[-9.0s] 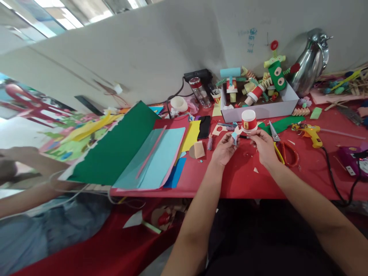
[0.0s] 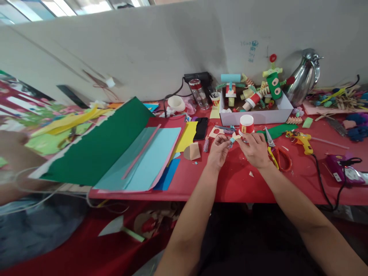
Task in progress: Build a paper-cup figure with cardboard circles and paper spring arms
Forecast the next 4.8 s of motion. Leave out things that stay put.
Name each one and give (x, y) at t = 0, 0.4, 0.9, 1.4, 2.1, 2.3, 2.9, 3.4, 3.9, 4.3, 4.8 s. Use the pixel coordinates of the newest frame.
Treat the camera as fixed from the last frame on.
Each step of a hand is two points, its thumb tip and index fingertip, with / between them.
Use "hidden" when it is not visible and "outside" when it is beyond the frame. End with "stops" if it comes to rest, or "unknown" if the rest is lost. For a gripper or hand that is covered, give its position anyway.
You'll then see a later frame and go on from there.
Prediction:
striped paper spring arm with paper hand: (231, 142) (229, 139) (224, 139) (233, 140) (236, 138) (236, 137) (241, 135) (248, 134) (252, 135) (251, 134) (252, 131)
striped paper spring arm with paper hand: (206, 145) (206, 145) (206, 145) (206, 145) (213, 140) (223, 136) (226, 136) (229, 135) (233, 136) (221, 137) (223, 138)
small beige paper scrap: (237, 137) (254, 128) (242, 149) stops
left hand: (232, 142)/(224, 140) (229, 141)/(221, 139) (223, 135)/(218, 137) (234, 140)/(228, 138) (217, 141)/(217, 139) (226, 138)/(223, 136) (230, 139)/(223, 137) (234, 135)/(228, 135) (235, 137)/(230, 137) (226, 137)/(220, 137) (225, 135)/(223, 131)
right hand: (240, 140)/(236, 142) (255, 130)/(252, 131) (246, 145)/(242, 145) (231, 146)/(236, 142) (234, 145)/(235, 141) (234, 144)/(235, 140) (236, 141)/(241, 139) (244, 134)/(249, 136) (246, 133)/(250, 135) (244, 134)/(249, 137) (244, 135)/(250, 131)

